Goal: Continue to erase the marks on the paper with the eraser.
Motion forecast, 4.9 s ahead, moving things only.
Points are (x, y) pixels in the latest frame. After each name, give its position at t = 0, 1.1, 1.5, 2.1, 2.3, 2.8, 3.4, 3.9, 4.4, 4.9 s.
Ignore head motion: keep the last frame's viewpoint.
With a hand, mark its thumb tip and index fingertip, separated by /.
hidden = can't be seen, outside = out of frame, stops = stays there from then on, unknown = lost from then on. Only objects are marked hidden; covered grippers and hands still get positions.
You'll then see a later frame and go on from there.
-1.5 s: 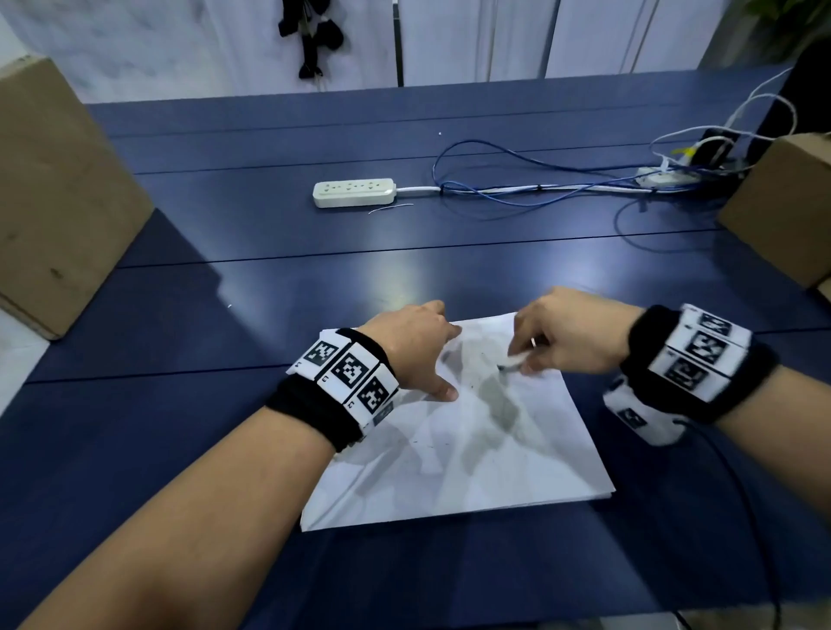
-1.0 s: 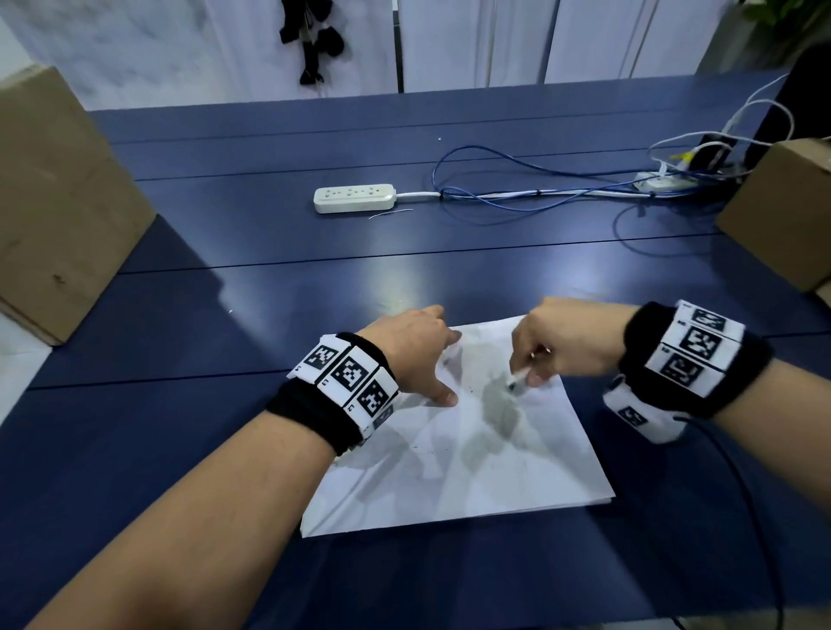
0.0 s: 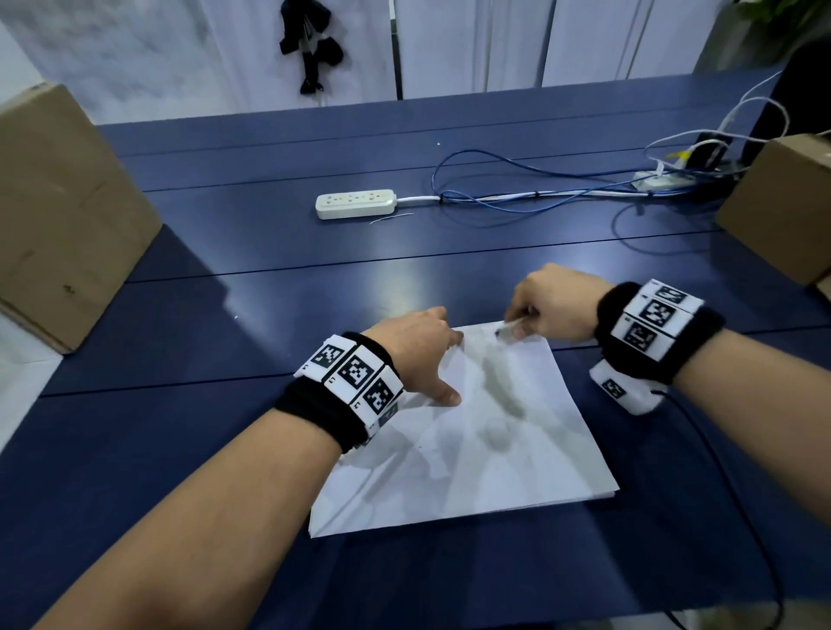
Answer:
small white eraser: (509, 330) (524, 355) (518, 352) (526, 353) (517, 321) (528, 369) (522, 319) (521, 318) (533, 346) (516, 354)
left hand: (460, 399)/(456, 347) (459, 398)/(453, 345) (461, 399)/(455, 349) (463, 397)/(486, 329) (460, 400)/(484, 329) (458, 400)/(482, 333) stops
right hand: (506, 335)/(509, 329) (526, 361)/(522, 353) (520, 356)/(512, 351) (531, 354)/(522, 348) (517, 328)/(514, 325) (538, 365)/(524, 360) (517, 327)/(528, 325) (523, 320)/(524, 322) (529, 349)/(544, 343) (534, 351)/(516, 353)

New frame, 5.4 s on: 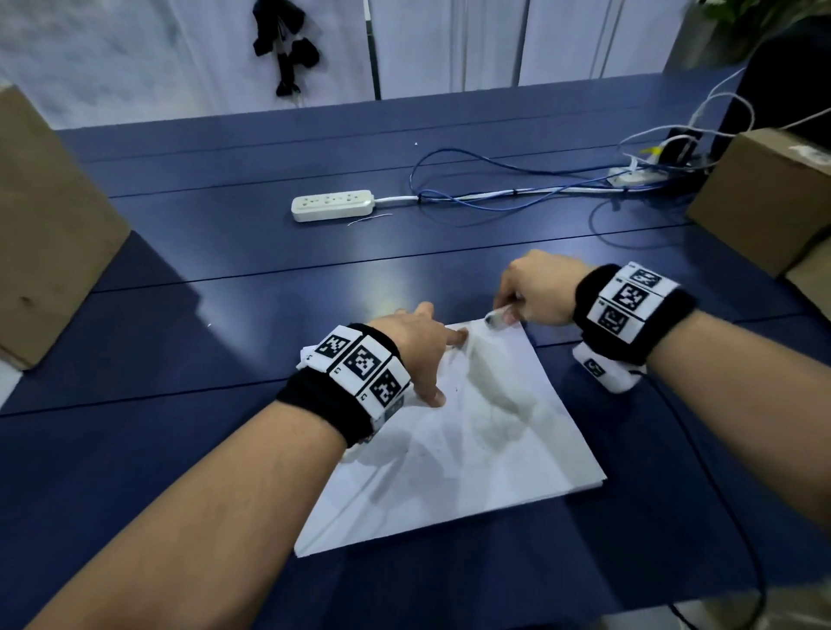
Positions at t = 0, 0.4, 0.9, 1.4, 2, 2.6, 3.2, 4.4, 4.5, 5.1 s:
small white eraser: (499, 314) (503, 315) (516, 352) (515, 355) (471, 405) (468, 395) (468, 417) (475, 387) (477, 395) (493, 465)
left hand: (441, 403)/(460, 340) (441, 403)/(462, 340) (441, 399)/(429, 362) (446, 493)/(448, 422) (448, 487)/(445, 402) (440, 490)/(438, 401) (442, 492)/(435, 404) stops
right hand: (490, 324)/(497, 319) (495, 322)/(506, 319) (518, 345)/(531, 346) (507, 351)/(532, 352) (464, 410)/(465, 396) (466, 401)/(465, 393) (469, 419)/(467, 411) (473, 395)/(476, 388) (475, 399)/(477, 392) (500, 471)/(490, 460)

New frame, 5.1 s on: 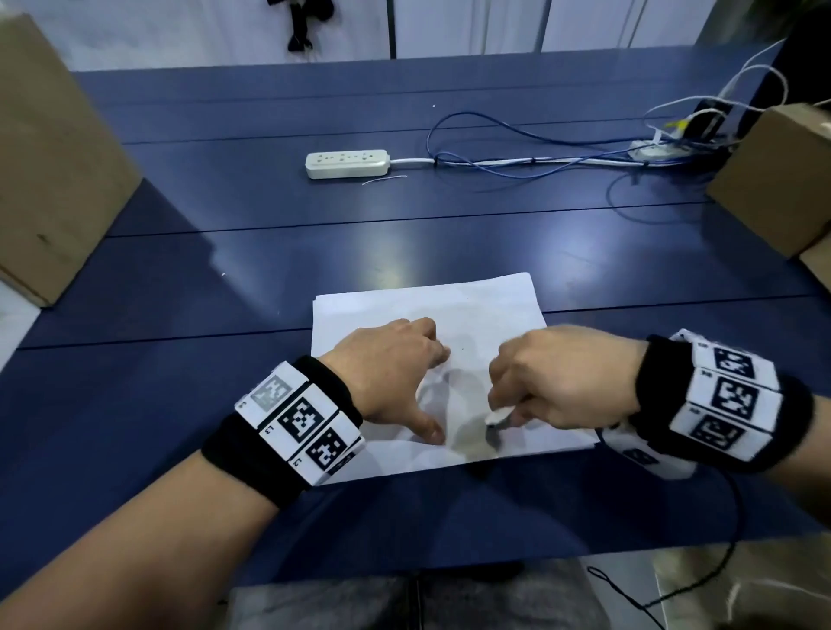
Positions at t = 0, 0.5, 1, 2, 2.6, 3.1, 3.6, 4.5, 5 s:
small white eraser: (499, 417) (496, 429) (490, 403) (486, 365) (494, 356) (497, 380) (509, 426) (510, 413) (507, 390)
right hand: (505, 422)/(496, 413) (503, 436)/(495, 431) (499, 408)/(498, 399) (493, 370)/(495, 364) (499, 357)/(508, 354) (506, 376)/(515, 381) (517, 421)/(511, 422) (516, 417)/(528, 416) (516, 390)/(519, 389)

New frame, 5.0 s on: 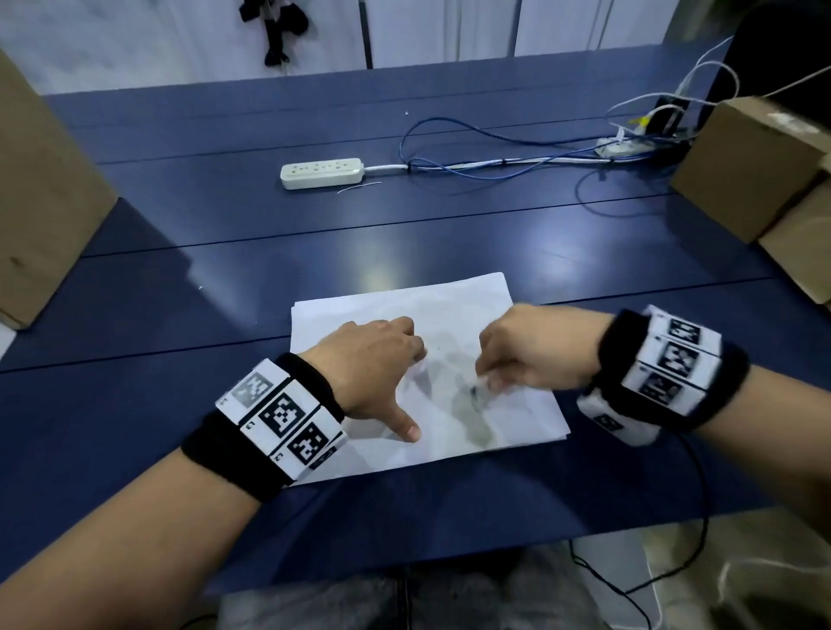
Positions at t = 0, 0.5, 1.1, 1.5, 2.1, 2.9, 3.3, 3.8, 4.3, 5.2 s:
small white eraser: (480, 384) (475, 351) (476, 354) (480, 341) (496, 397) (480, 340) (478, 331) (482, 341) (486, 350) (489, 354)
left hand: (423, 437)/(418, 363) (425, 438)/(422, 362) (421, 436)/(418, 362) (420, 438)/(417, 364) (419, 436)/(414, 362) (423, 438)/(414, 373) (425, 438)/(431, 366) (439, 419)/(424, 369) (435, 419)/(425, 365) (436, 419)/(435, 361)
right hand: (489, 384)/(492, 383) (477, 355)/(492, 352) (483, 355)/(485, 352) (478, 347)/(488, 343) (503, 399)/(494, 393) (482, 351)/(487, 345) (472, 338)/(480, 332) (482, 347)/(484, 338) (493, 356)/(488, 350) (493, 363)/(487, 355)

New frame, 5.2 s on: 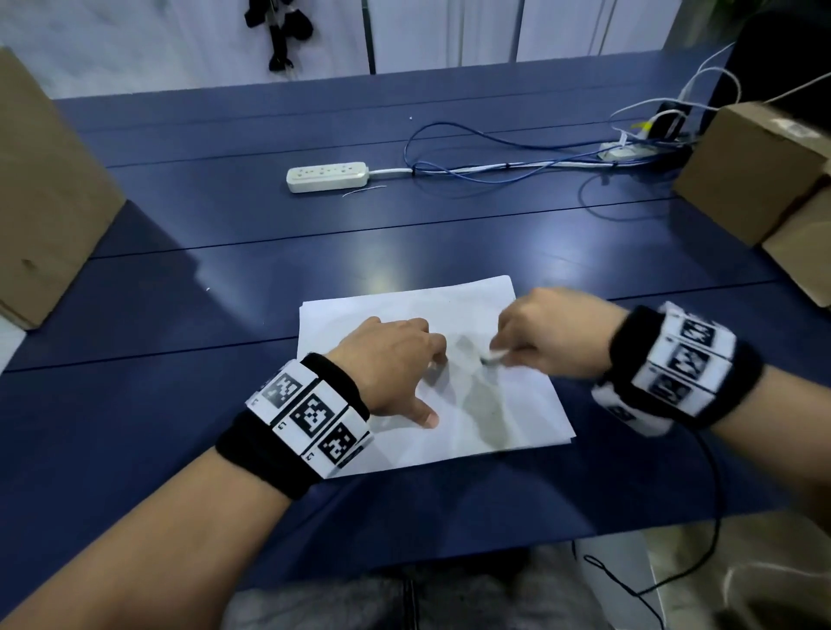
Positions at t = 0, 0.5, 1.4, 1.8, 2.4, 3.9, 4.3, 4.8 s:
small white eraser: (495, 356) (493, 394) (494, 363) (493, 349) (509, 402) (505, 360) (511, 370) (515, 404)
right hand: (498, 364)/(492, 356) (500, 399)/(491, 393) (503, 370)/(504, 367) (493, 357)/(508, 351) (518, 408)/(520, 406) (510, 365)/(519, 359) (516, 380)/(521, 374) (526, 405)/(520, 402)

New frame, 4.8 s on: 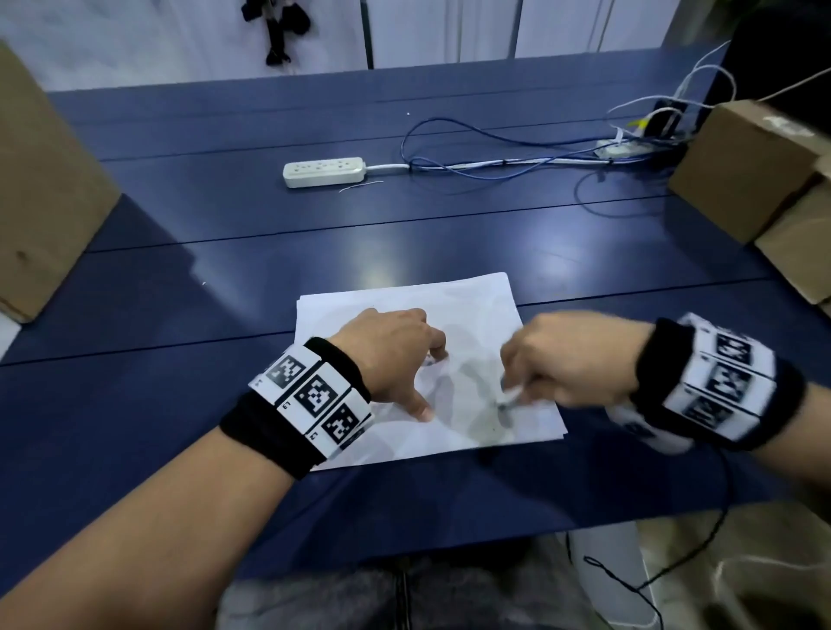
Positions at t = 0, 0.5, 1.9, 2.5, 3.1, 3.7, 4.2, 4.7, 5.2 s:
small white eraser: (509, 397) (505, 401) (504, 344) (512, 359) (511, 371) (505, 351) (519, 382) (514, 340) (529, 371)
right hand: (519, 399)/(513, 396) (517, 413)/(514, 407) (506, 351)/(517, 351) (518, 363)/(520, 361) (518, 371)/(516, 369) (506, 359)/(518, 355) (524, 395)/(533, 388) (513, 346)/(519, 344) (529, 374)/(533, 367)

